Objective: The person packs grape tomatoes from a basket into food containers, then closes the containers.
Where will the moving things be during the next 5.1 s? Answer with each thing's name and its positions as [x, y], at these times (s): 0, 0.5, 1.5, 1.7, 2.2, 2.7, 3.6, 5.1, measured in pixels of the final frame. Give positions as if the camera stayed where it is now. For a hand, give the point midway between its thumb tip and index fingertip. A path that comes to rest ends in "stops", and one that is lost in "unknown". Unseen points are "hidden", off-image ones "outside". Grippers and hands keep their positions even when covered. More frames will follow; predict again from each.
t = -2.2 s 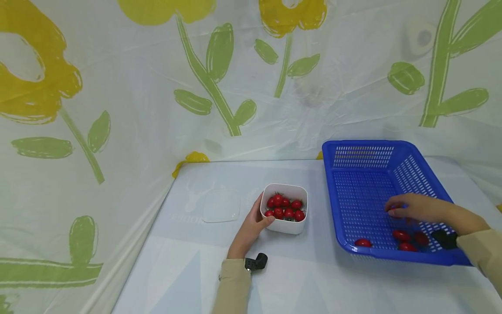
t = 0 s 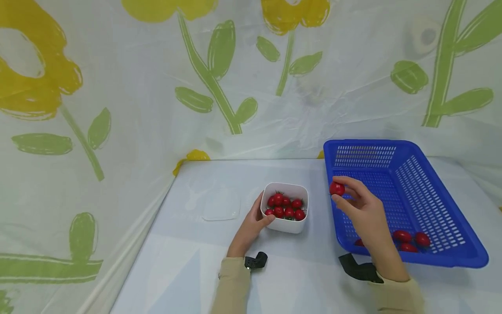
red grape tomato: [337, 189] [324, 191] [292, 209] [294, 210] [297, 212] stops
right hand: [335, 187] [322, 189] [289, 209] [291, 209] [290, 210] [288, 212] [288, 220] [306, 216]

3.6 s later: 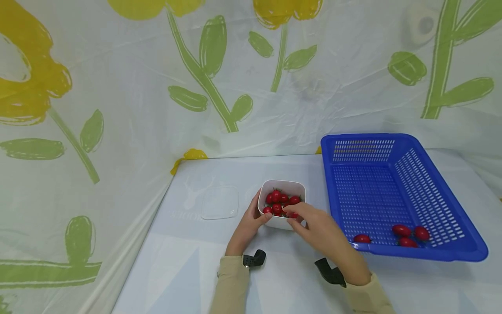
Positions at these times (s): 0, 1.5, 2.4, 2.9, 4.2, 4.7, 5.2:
red grape tomato: [402, 231] [402, 231] [402, 231] [402, 231] [402, 231] [393, 224] [394, 217]
right hand: [285, 218] [301, 214] [349, 214] [378, 220] [394, 224] stops

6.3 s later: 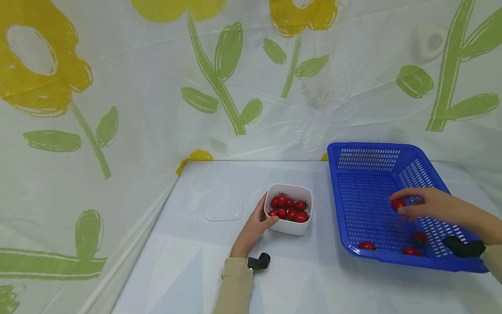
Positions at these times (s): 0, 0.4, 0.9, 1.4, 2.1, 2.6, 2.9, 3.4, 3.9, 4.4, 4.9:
red grape tomato: [398, 204] [394, 195] [399, 196] [388, 195] [366, 200] [351, 202] [344, 201] [336, 199] [321, 198] [306, 203] [298, 207]
right hand: [394, 206] [393, 194] [399, 195] [387, 194] [366, 198] [349, 201] [342, 199] [335, 196] [319, 197] [303, 202] [294, 205]

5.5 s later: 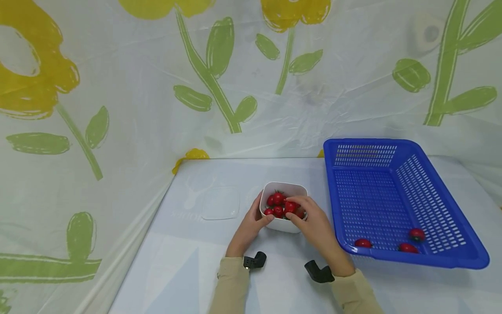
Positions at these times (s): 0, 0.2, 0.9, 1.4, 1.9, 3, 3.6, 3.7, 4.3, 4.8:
right hand: [285, 208] [284, 210] [284, 210] [283, 210] [284, 208] [299, 196] [312, 199] [316, 197] [339, 193] [343, 198]

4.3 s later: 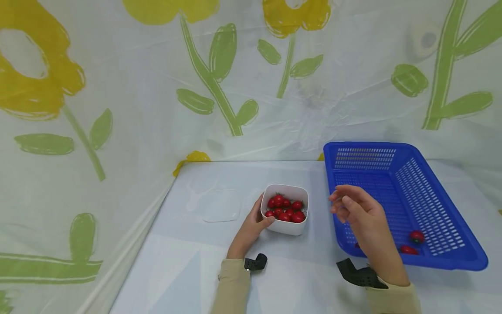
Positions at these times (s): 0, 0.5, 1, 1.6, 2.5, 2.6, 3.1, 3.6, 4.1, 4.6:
right hand: [340, 194] [345, 200] [350, 211] [367, 229] [361, 240] [361, 241] [362, 245] [362, 246] [364, 249] unknown

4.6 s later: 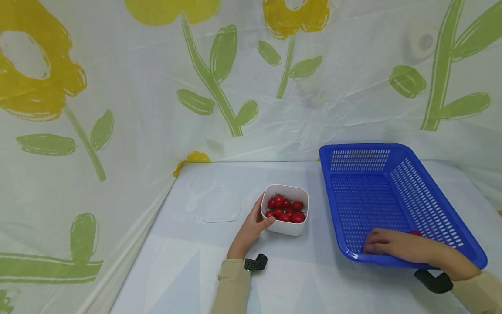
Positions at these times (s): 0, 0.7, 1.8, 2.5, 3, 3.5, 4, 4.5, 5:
red grape tomato: [366, 247] [369, 247] [374, 230] [341, 212] [324, 198] [311, 192] [307, 190] [295, 196] [298, 198]

